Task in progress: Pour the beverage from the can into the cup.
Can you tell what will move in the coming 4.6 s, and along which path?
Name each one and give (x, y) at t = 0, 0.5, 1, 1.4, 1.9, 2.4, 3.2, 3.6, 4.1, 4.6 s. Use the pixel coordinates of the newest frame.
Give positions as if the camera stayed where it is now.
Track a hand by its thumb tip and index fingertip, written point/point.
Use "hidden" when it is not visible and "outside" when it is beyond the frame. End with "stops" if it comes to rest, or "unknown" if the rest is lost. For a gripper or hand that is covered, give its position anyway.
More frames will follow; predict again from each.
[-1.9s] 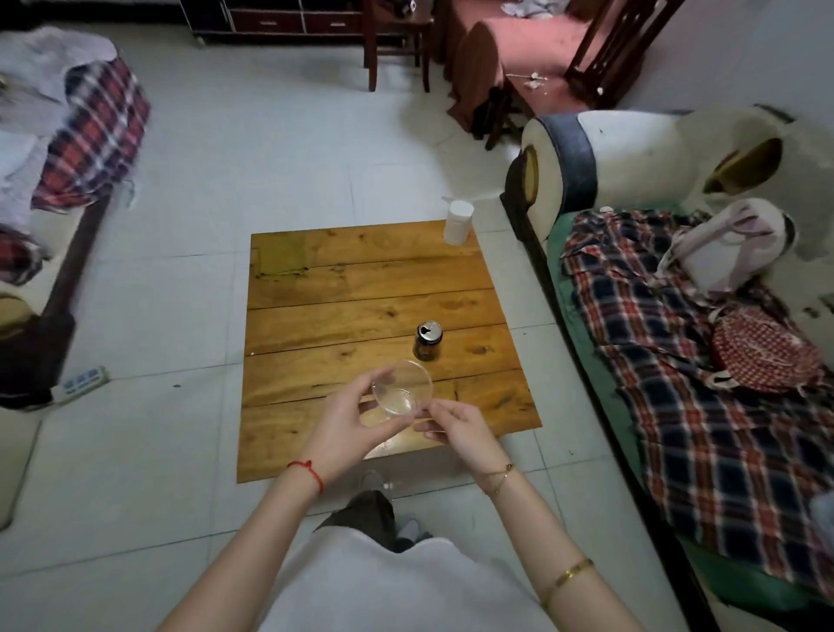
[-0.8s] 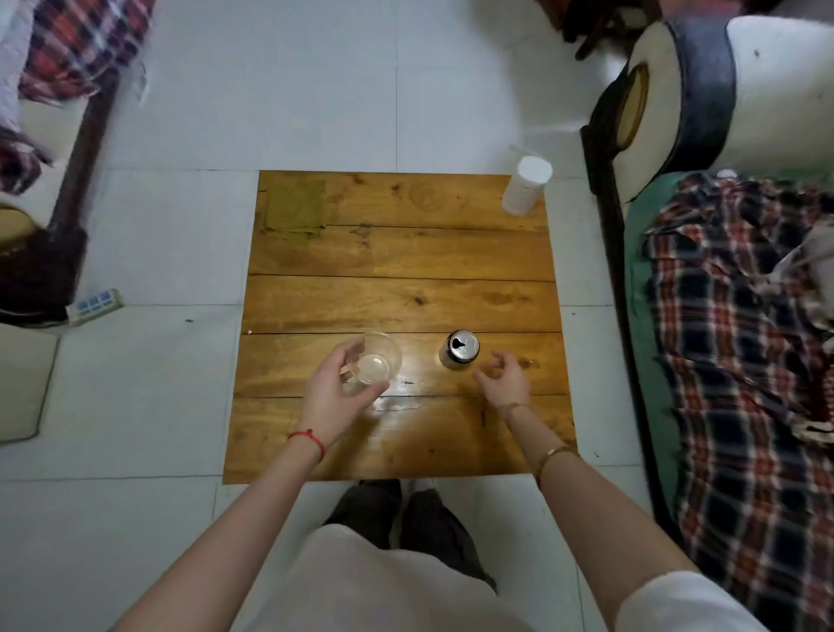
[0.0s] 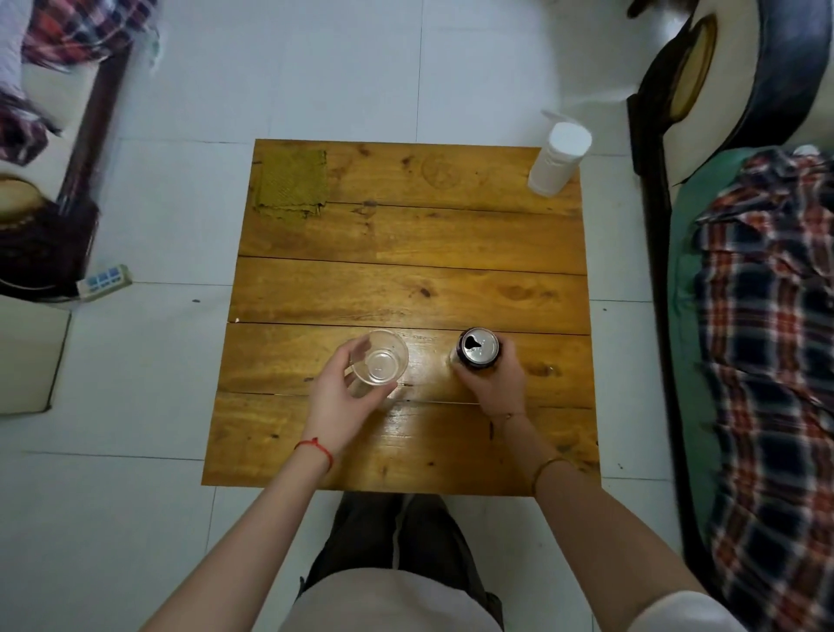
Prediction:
clear plastic cup: (379, 360) (399, 363) (397, 382) (373, 391) (352, 379) (347, 370) (335, 356) (334, 355) (325, 356) (321, 361)
blue Pepsi can: (477, 351) (525, 340) (593, 336) (576, 343) (524, 299) (517, 272) (511, 242) (509, 240) (490, 242) (479, 245)
left hand: (394, 386)/(370, 339) (422, 402)/(386, 331) (419, 440)/(386, 338) (400, 467)/(358, 337) (378, 446)/(331, 323) (380, 434)/(331, 317) (368, 422)/(312, 301) (365, 420)/(311, 305) (354, 421)/(304, 306) (350, 426)/(300, 310)
right hand: (452, 364)/(483, 342) (495, 382)/(537, 317) (545, 419)/(617, 282) (535, 486)/(601, 255) (499, 433)/(525, 187) (499, 408)/(518, 147) (505, 388)/(509, 106) (501, 384)/(504, 108) (483, 381)/(482, 105) (475, 388)/(471, 106)

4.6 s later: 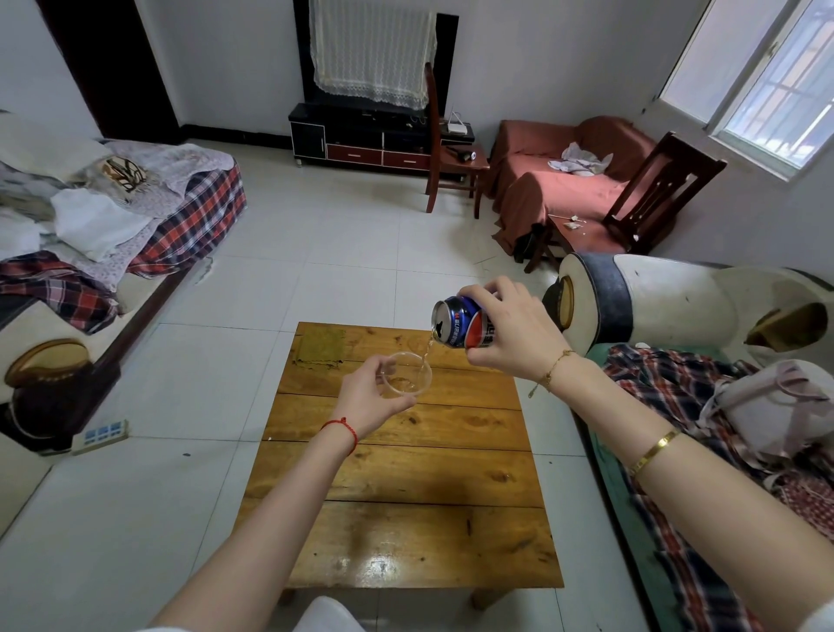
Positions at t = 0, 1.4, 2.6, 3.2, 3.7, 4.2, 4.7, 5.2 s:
left hand: (418, 397)/(396, 359) (420, 399)/(399, 359) (425, 396)/(404, 357) (428, 397)/(405, 359) (432, 398)/(409, 358) stops

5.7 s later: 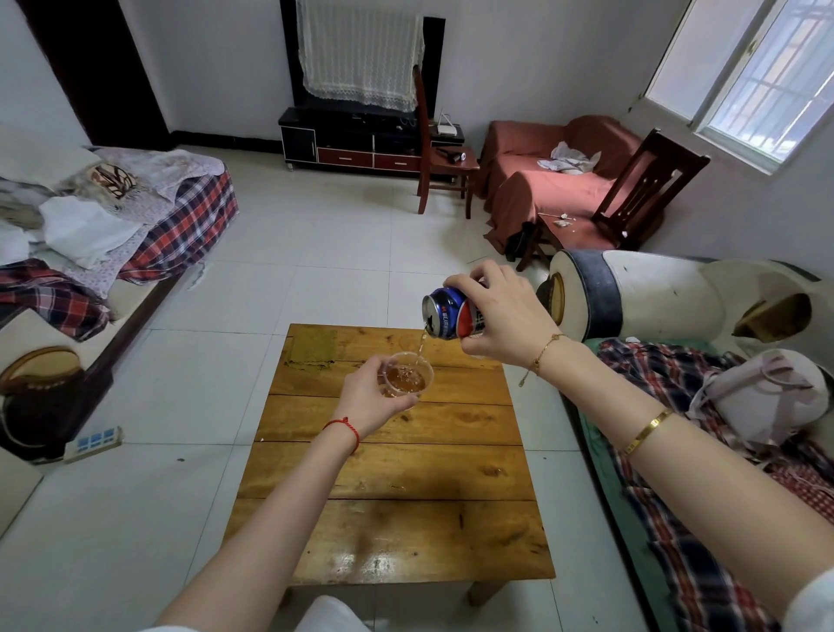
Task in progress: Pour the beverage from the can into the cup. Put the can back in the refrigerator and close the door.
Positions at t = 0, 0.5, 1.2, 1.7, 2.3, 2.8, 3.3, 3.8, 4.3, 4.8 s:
clear plastic cup: (407, 377) (409, 376) (408, 374) (398, 379) (376, 426) (369, 463) stops
blue Pepsi can: (455, 313) (455, 316) (453, 325) (461, 350) (455, 432) (445, 457) (444, 465) (445, 458) (451, 455) (432, 415)
left hand: (419, 397)/(397, 359) (421, 398)/(399, 360) (424, 393)/(401, 357) (415, 395)/(392, 361) (391, 437)/(375, 411) (382, 473)/(365, 451) (379, 476)/(362, 453) (385, 501)/(386, 501) (426, 472)/(429, 480) (409, 430)/(412, 441)
right hand: (462, 341)/(450, 284) (462, 343)/(450, 286) (454, 349)/(451, 296) (443, 364)/(460, 329) (440, 445)/(457, 424) (429, 467)/(449, 446) (430, 477)/(452, 454) (433, 469)/(451, 450) (439, 472)/(459, 443) (443, 428)/(450, 391)

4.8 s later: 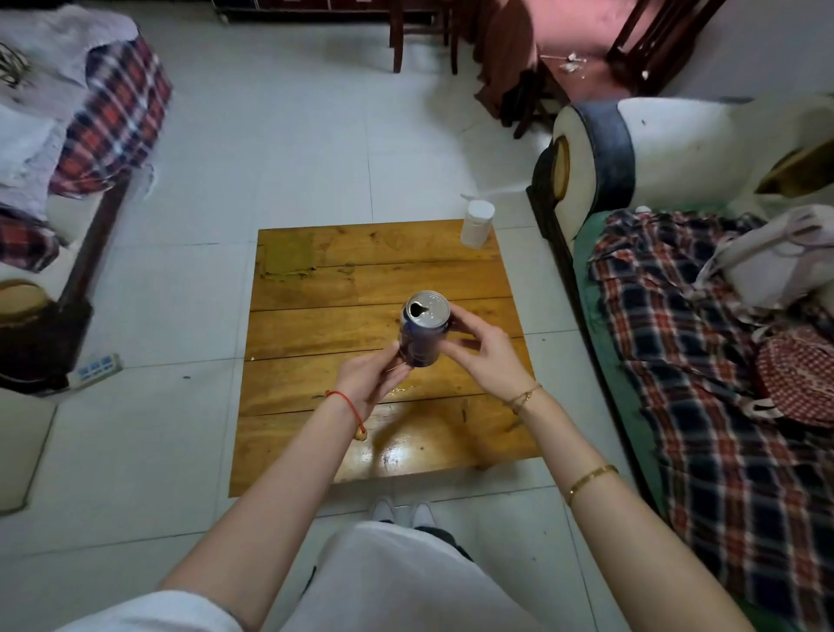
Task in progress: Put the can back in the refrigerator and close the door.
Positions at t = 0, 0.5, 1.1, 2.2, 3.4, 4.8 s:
blue Pepsi can: (424, 328) (373, 325) (284, 493) outside hidden hidden
left hand: (400, 346)/(405, 356) (350, 348)/(355, 357) (273, 535)/(287, 524) outside unknown
right hand: (437, 344)/(442, 301) (401, 335)/(394, 292) (318, 491)/(279, 458) unknown

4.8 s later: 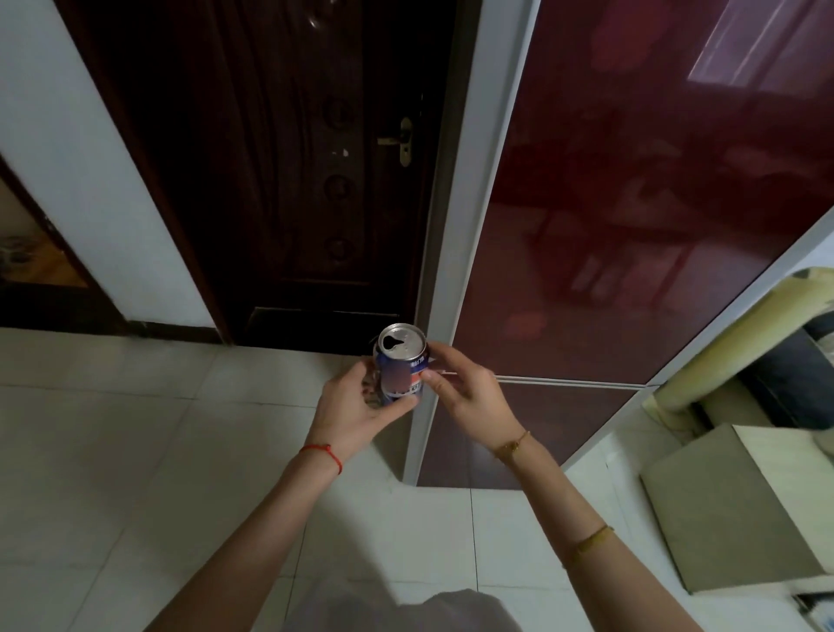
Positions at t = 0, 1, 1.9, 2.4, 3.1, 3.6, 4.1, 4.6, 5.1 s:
blue Pepsi can: (400, 364) (386, 309) (460, 408) (627, 520) outside hidden hidden hidden hidden
dark red upper refrigerator door: (625, 182) (624, 173) (703, 284) (813, 350) outside outside outside outside outside
left hand: (417, 403)/(393, 370) (400, 352)/(372, 328) (464, 440)/(443, 379) (573, 507)/(557, 434) outside/(796, 576) outside outside outside outside
right hand: (423, 373)/(418, 345) (436, 251)/(439, 223) (563, 389)/(546, 350) (774, 544)/outside outside outside outside outside outside

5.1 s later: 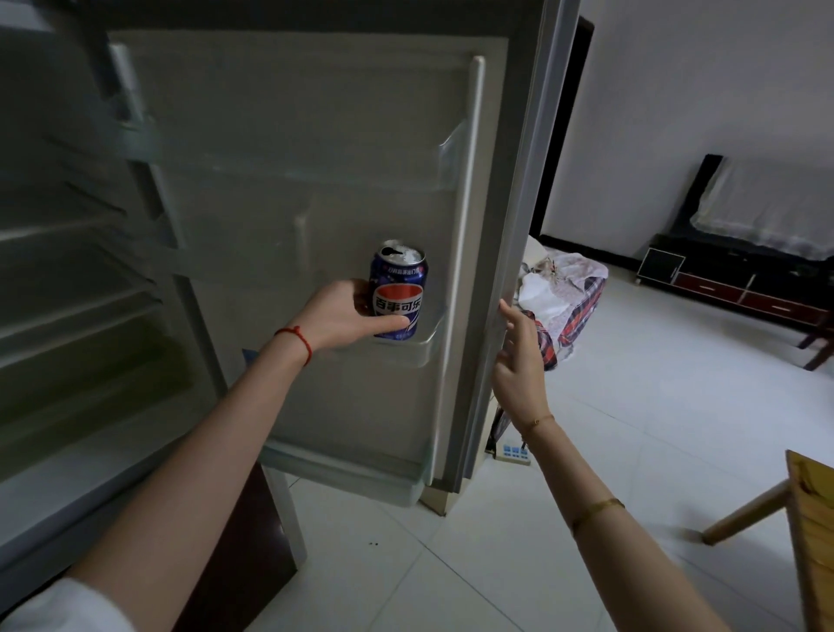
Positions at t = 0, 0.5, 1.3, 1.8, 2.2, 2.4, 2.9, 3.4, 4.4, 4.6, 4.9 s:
blue Pepsi can: (397, 291) (388, 303) (392, 374) (392, 374) (392, 374) (392, 374) hidden hidden hidden hidden hidden
dark red upper refrigerator door: (332, 254) (333, 253) (345, 268) (354, 287) (331, 334) (292, 361) (77, 415) outside outside outside outside
left hand: (410, 325)/(396, 306) (397, 335)/(393, 318) (387, 405)/(376, 361) (372, 463)/(345, 409) (289, 525)/(242, 472) (251, 570)/(193, 516) outside outside outside outside outside
right hand: (500, 362)/(497, 306) (498, 366)/(498, 307) (493, 349)/(502, 310) (488, 408)/(494, 358) (451, 452)/(442, 415) (411, 493)/(393, 442) (199, 595)/(141, 540) outside outside outside outside

